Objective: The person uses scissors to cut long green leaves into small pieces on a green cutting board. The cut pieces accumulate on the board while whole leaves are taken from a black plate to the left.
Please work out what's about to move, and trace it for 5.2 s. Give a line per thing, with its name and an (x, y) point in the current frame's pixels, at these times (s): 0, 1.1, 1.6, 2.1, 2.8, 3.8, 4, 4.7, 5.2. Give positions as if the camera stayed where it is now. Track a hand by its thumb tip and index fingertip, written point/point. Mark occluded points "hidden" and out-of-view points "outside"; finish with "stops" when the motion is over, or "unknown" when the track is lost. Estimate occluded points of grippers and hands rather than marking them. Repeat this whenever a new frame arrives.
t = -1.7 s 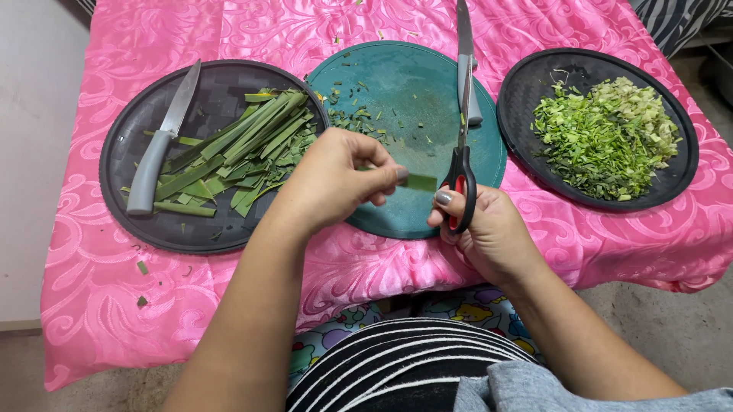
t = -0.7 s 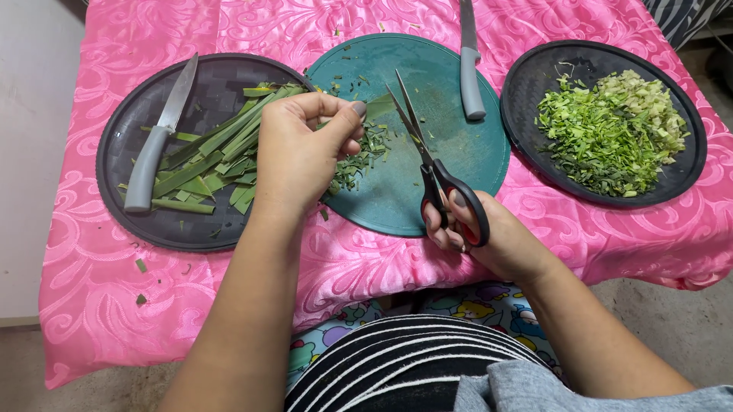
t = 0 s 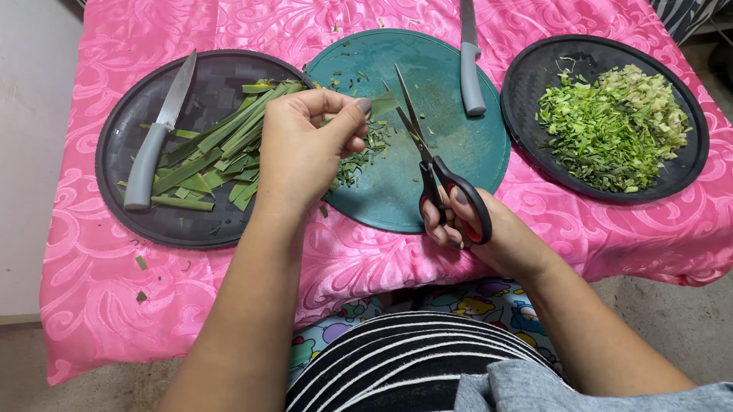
black and red scissors: (428, 160) (425, 162) (422, 168) (423, 167) (421, 169) (423, 167) (421, 168) (455, 148) (460, 147)
long green leaf: (381, 104) (380, 110) (390, 118) (393, 119) (386, 113) (394, 117) (387, 115) (415, 161) (433, 191)
left hand: (366, 102)/(366, 116) (370, 104)/(369, 116) (379, 113)/(378, 125) (384, 113)/(383, 127) (380, 108)/(379, 120) (389, 114)/(389, 125) (382, 105)/(381, 117) (424, 157)/(416, 166) (422, 189)/(418, 196)
right hand: (453, 196)/(432, 219) (444, 195)/(433, 230) (437, 205)/(431, 229) (437, 204)/(431, 229) (437, 206)/(431, 229) (440, 205)/(432, 231) (438, 205)/(433, 230) (454, 195)/(438, 202) (451, 199)/(443, 200)

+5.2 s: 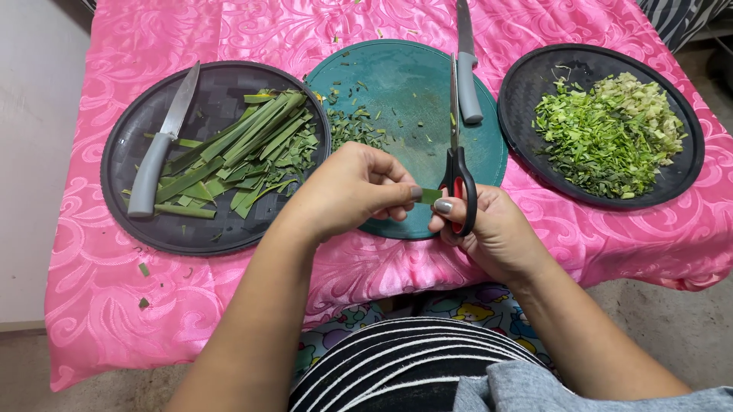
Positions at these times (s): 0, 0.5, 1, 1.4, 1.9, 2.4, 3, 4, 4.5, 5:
black and red scissors: (455, 152) (449, 152) (424, 166) (422, 164) (425, 165) (426, 164) (424, 166) (421, 169) stops
long green leaf: (428, 196) (417, 181) (377, 98) (367, 97) (385, 123) (387, 124) (387, 127) (380, 121) (367, 111) (372, 115)
left hand: (417, 194)/(413, 201) (397, 170)/(398, 179) (352, 100)/(354, 107) (343, 100)/(348, 108) (362, 122)/(364, 129) (365, 123)/(367, 131) (367, 123)/(369, 130) (361, 117)/(363, 126) (352, 106)/(355, 115) (357, 111)/(359, 119)
right hand: (446, 204)/(439, 205) (448, 196)/(441, 206) (457, 199)/(429, 221) (456, 196)/(429, 217) (443, 196)/(433, 226) (451, 199)/(432, 226) (447, 199)/(429, 228) (447, 202)/(424, 226) (448, 207)/(425, 230) (436, 204)/(428, 234)

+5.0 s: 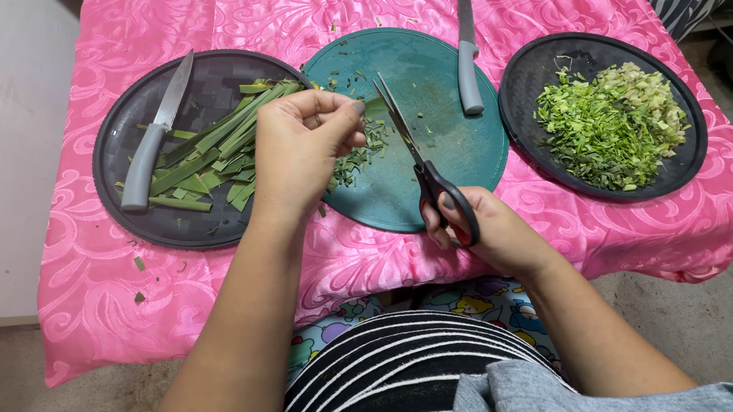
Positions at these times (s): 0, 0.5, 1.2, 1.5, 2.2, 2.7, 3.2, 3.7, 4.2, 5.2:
long green leaf: (373, 108) (378, 114) (368, 108) (383, 123) (382, 124) (388, 130) (375, 118) (389, 131) (388, 131) (382, 124)
left hand: (357, 103)/(360, 112) (365, 110)/(367, 116) (357, 105)/(360, 113) (373, 119)/(374, 126) (372, 120)/(374, 126) (380, 125)/(379, 131) (366, 114)/(370, 118) (381, 126)/(381, 129) (380, 127)/(381, 131) (374, 119)/(375, 123)

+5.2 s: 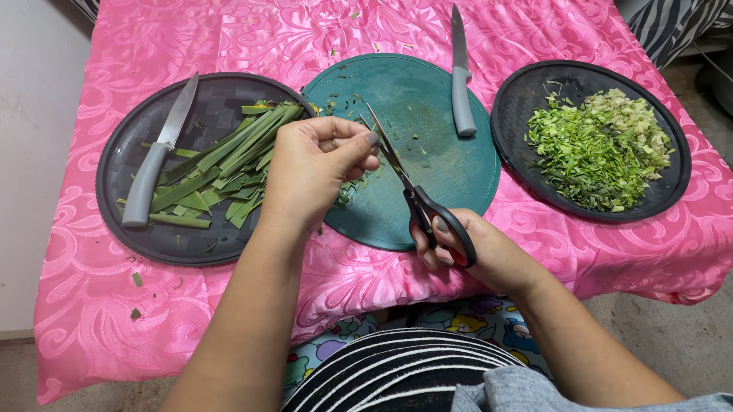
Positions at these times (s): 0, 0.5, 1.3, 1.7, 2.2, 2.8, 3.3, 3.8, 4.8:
black and red scissors: (411, 190) (418, 182) (426, 177) (425, 175) (414, 181) (420, 174) (416, 178) (416, 178) (412, 184)
long green leaf: hidden hidden (233, 131) (220, 103) (307, 107) (347, 155) (337, 146) (332, 144) (349, 156)
left hand: (371, 137)/(372, 140) (381, 143)/(372, 150) (229, 148)/(219, 133) (180, 112)/(174, 106) (280, 111)/(288, 121) (333, 155)/(330, 161) (319, 149)/(316, 149) (313, 146)/(310, 146) (333, 156)/(330, 159)
right hand: (430, 226)/(420, 248) (433, 215)/(427, 244) (440, 210)/(428, 235) (440, 208)/(430, 233) (449, 211)/(416, 242) (444, 201)/(428, 228) (443, 205)/(421, 226) (444, 208)/(423, 229) (432, 219)/(422, 245)

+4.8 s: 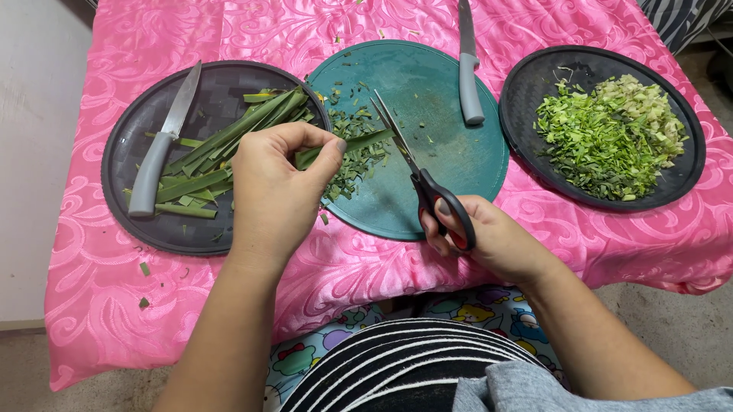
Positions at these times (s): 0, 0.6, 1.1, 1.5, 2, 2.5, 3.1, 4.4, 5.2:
black and red scissors: (418, 173) (416, 174) (418, 173) (418, 174) (416, 175) (413, 177) (411, 179) (410, 181) (445, 151)
long green leaf: (354, 143) (359, 143) (359, 141) (345, 127) (358, 133) (371, 143) (374, 144) (335, 151) (375, 177)
left hand: (338, 143)/(334, 146) (342, 143)/(341, 147) (343, 140)/(342, 143) (332, 126)/(331, 130) (341, 132)/(342, 138) (355, 143)/(353, 146) (362, 144)/(359, 146) (367, 137)/(366, 143) (407, 172)/(403, 175)
right hand: (438, 209)/(428, 235) (436, 206)/(429, 236) (445, 206)/(428, 233) (447, 206)/(428, 234) (435, 212)/(431, 237) (433, 215)/(431, 239) (432, 216)/(429, 242) (431, 217)/(432, 243) (445, 194)/(431, 205)

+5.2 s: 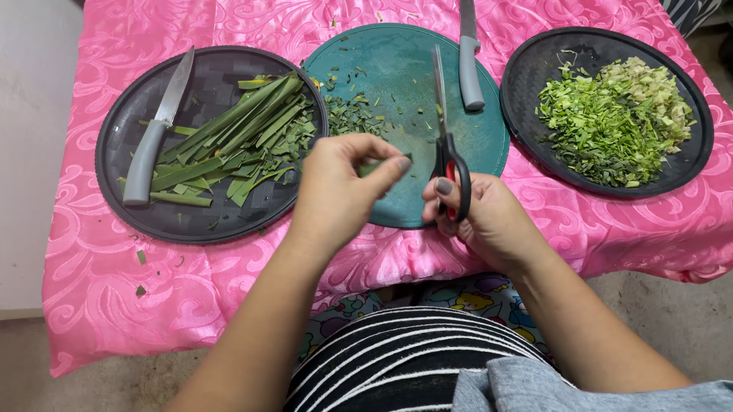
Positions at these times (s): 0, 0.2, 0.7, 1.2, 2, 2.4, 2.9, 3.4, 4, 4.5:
black and red scissors: (444, 141) (452, 135) (442, 137) (410, 159) (411, 165) (412, 167) (406, 172) stops
long green leaf: (372, 167) (403, 187) (387, 138) (371, 116) (378, 124) (376, 125) (365, 118) (356, 113) (364, 121) (361, 121)
left hand: (405, 163)/(402, 165) (430, 189)/(420, 187) (366, 141)/(372, 147) (354, 117)/(357, 129) (365, 127)/(368, 135) (364, 126)/(368, 134) (352, 118)/(357, 127) (344, 116)/(348, 123) (353, 121)/(358, 127) (349, 122)/(359, 124)
right hand: (444, 185)/(430, 197) (444, 180)/(432, 191) (448, 181)/(433, 198) (427, 202)/(419, 226) (425, 203)/(421, 228) (429, 206)/(419, 228) (424, 211)/(416, 229) stops

